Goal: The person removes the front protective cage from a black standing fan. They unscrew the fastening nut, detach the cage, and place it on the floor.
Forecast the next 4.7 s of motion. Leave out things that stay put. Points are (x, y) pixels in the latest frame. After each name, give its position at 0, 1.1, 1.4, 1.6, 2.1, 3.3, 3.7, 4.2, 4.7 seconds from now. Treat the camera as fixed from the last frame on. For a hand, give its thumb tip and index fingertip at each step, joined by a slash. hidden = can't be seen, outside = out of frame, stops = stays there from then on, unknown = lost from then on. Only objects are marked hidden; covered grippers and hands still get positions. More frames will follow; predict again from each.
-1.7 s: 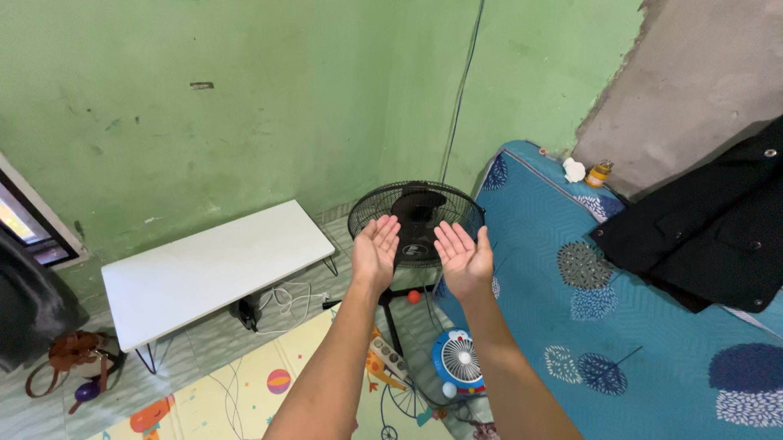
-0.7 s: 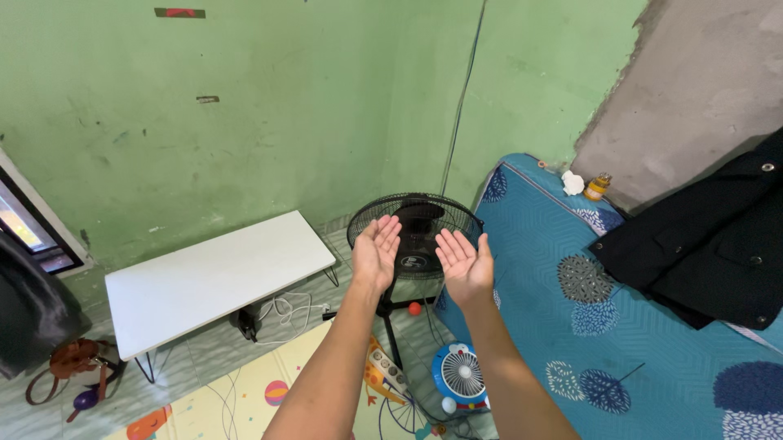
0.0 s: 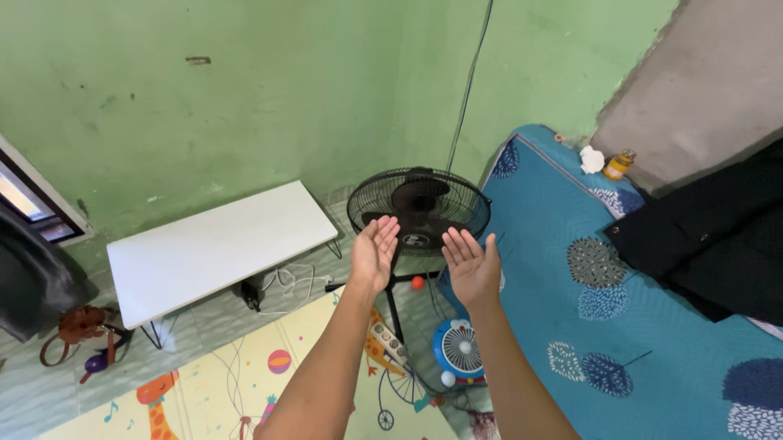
white power strip: (390, 342) (390, 342) (390, 342) (381, 353) (383, 355) (384, 373) (406, 400) (409, 407) hidden
grey power plug with cord: (394, 345) (394, 345) (394, 345) (394, 345) (392, 356) (420, 357) (420, 380) hidden hidden
left hand: (373, 222)/(389, 217) (381, 330)/(388, 325) (387, 342)/(391, 339) (388, 355)/(389, 350) (388, 360)/(396, 344) (386, 387)/(394, 367) (409, 414)/(418, 392) (449, 299)/(448, 288) (526, 255)/(528, 247)
right hand: (494, 236)/(462, 230) (429, 333)/(419, 331) (411, 340)/(408, 337) (395, 351)/(398, 346) (400, 356)/(399, 350) (429, 356)/(429, 354) (429, 370)/(429, 365) (473, 308)/(472, 301) (545, 250)/(544, 242)

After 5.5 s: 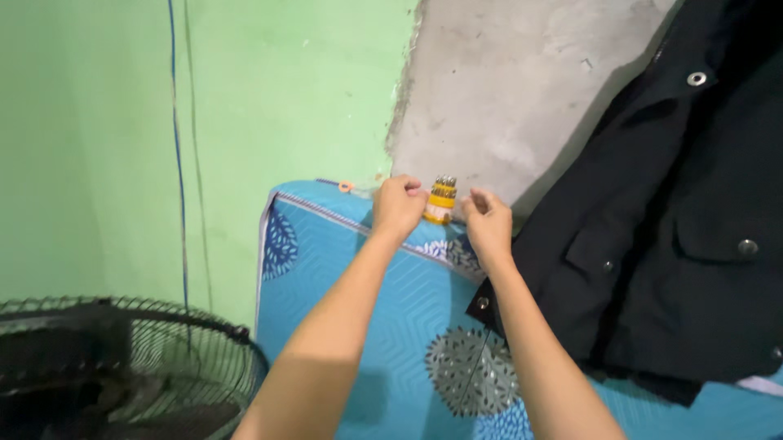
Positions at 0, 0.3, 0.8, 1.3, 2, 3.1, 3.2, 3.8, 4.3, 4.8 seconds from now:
yellow screwdriver bit holder: (440, 200) (438, 199) (426, 182) (312, 245) (307, 299) (323, 323) (324, 327) (294, 437) outside outside
small metal screwdriver bit: hidden hidden hidden hidden hidden (340, 301) (340, 300) (330, 401) hidden hidden
left hand: (426, 193)/(418, 186) (447, 204)/(420, 189) (438, 199)/(418, 183) (328, 269)/(314, 236) (325, 321)/(302, 284) (334, 342)/(314, 312) (337, 347)/(314, 316) outside/(295, 415) outside outside
right hand: (464, 199)/(469, 191) (451, 204)/(459, 187) (447, 194)/(444, 173) (346, 240)/(336, 228) (332, 275)/(329, 278) (348, 292)/(348, 293) (350, 290)/(350, 291) (342, 378)/(336, 381) outside outside

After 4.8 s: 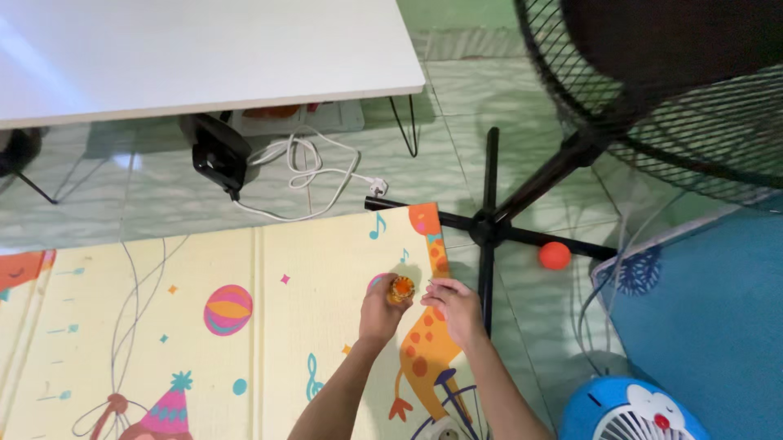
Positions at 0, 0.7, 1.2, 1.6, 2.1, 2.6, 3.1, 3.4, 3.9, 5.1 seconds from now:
left hand: (409, 301)/(394, 275) (409, 228)/(395, 203) outside unknown
right hand: (436, 287)/(432, 281) (460, 212)/(454, 214) unknown

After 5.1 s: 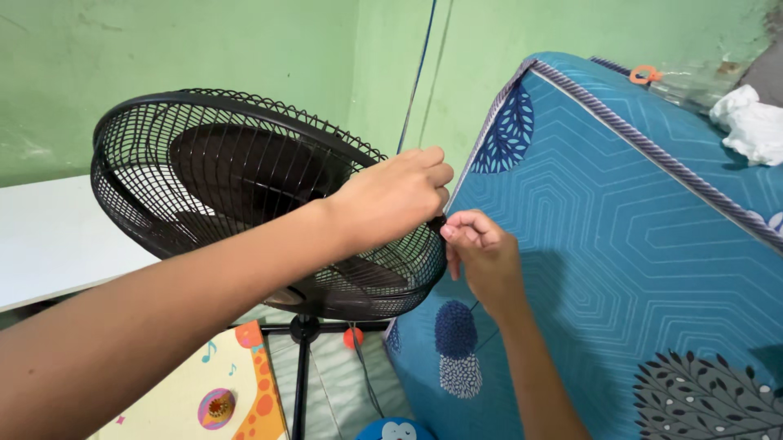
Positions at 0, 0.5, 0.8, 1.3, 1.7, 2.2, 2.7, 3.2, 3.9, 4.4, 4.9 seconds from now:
left hand: (421, 211)/(421, 205) (419, 213)/(422, 208) (429, 206)/(431, 203) (438, 216)/(435, 206) (425, 211)/(428, 202) (415, 207)/(413, 199) (417, 211)/(422, 203) (406, 207)/(412, 202) (416, 211)/(410, 204) (420, 208)/(425, 199) (423, 207)/(419, 197)

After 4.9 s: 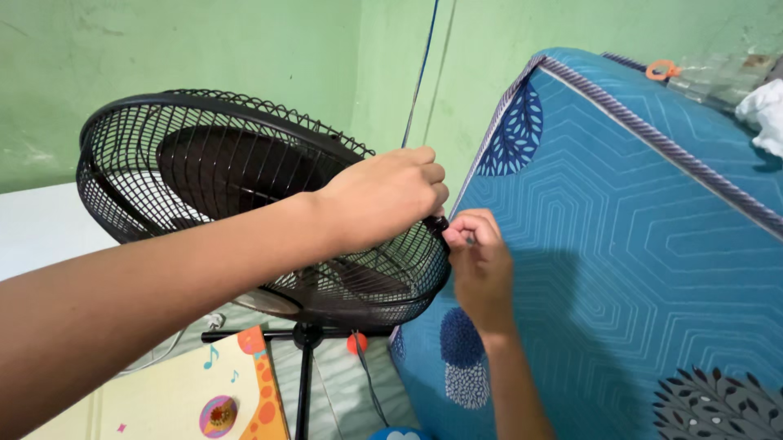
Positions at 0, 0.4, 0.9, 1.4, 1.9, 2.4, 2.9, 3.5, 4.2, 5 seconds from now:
left hand: (428, 215)/(423, 205) (415, 220)/(405, 209) (413, 217)/(417, 207) (401, 216)/(404, 208) (411, 220)/(412, 212) (416, 210)/(422, 202) (403, 221)/(406, 213) (413, 219)/(416, 200) (401, 223)/(404, 214) (391, 214)/(395, 212)
right hand: (449, 232)/(449, 235) (441, 228)/(441, 233) (435, 240)/(441, 242) (442, 229)/(446, 225) (440, 232)/(444, 227) (439, 235)/(443, 230) (438, 237)/(443, 232) (440, 232)/(443, 231) (436, 230)/(436, 231) (427, 238)/(434, 240)

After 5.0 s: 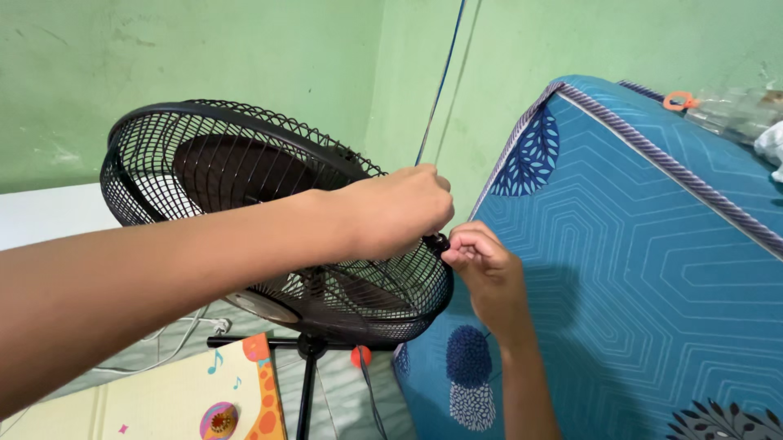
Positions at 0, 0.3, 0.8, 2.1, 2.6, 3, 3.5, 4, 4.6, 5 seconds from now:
left hand: (410, 228)/(414, 226) (429, 236)/(428, 221) (428, 241)/(427, 228) (443, 247)/(439, 234) (438, 239)/(441, 225) (422, 240)/(426, 232) (428, 231)/(427, 224) (429, 231)/(434, 224) (433, 228)/(436, 218) (432, 236)/(434, 229)
right hand: (444, 253)/(450, 256) (456, 248)/(458, 243) (455, 250)/(455, 248) (460, 252)/(464, 249) (459, 257)/(465, 251) (464, 250)/(461, 248) (459, 250)/(459, 248) (456, 254)/(463, 251) (464, 247)/(465, 245) (460, 251)/(460, 251)

